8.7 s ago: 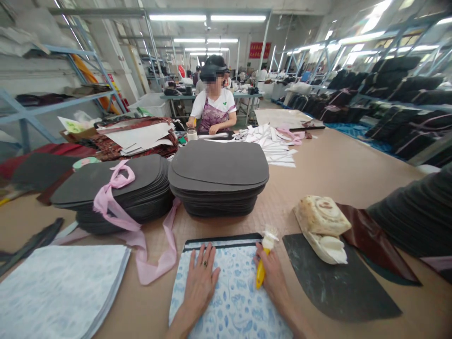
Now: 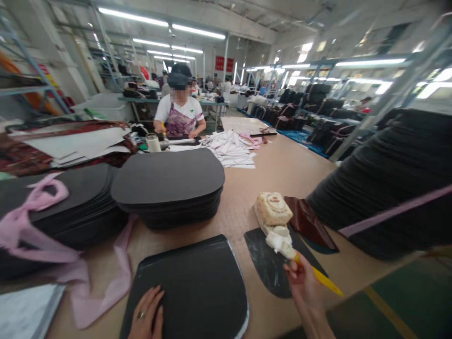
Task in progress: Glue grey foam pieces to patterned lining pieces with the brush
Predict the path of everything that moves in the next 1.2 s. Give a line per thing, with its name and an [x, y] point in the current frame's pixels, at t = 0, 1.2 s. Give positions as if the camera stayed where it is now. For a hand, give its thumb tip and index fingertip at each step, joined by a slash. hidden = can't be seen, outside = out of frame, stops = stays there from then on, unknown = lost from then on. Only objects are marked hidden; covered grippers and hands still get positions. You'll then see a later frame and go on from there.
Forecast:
yellow-handled glue brush: [299, 260] [190, 292]
right hand: [295, 255]/[292, 255] [207, 292]/[207, 272]

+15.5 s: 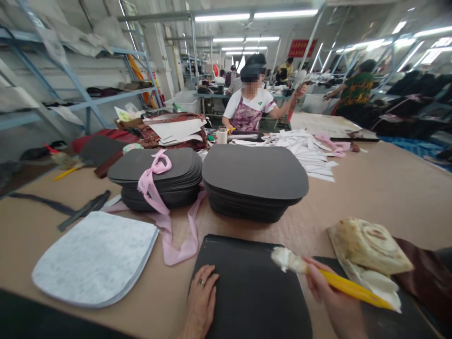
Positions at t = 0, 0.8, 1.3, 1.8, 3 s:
yellow-handled glue brush: [322, 275] [221, 240] [296, 253] hidden outside
left hand: [212, 285]/[219, 275] [210, 289]/[218, 277] [211, 287]/[218, 276] [214, 278]/[220, 270] [207, 293]/[210, 259]
right hand: [294, 261]/[288, 253] [214, 239]/[213, 237] [288, 250]/[287, 247] unknown

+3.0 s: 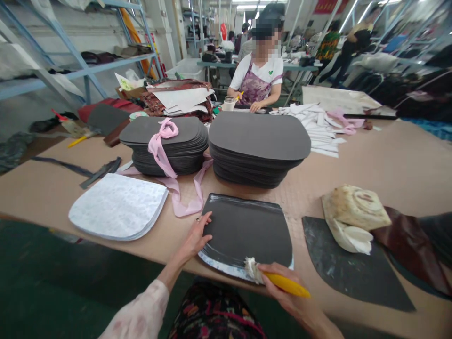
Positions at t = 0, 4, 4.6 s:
yellow-handled glue brush: [274, 279] [203, 219] [161, 208]
left hand: [209, 237]/[212, 213] [146, 208]/[145, 209] [137, 207]/[139, 208]
right hand: [264, 276]/[256, 272] [194, 231]/[192, 230] [152, 211]/[154, 213]

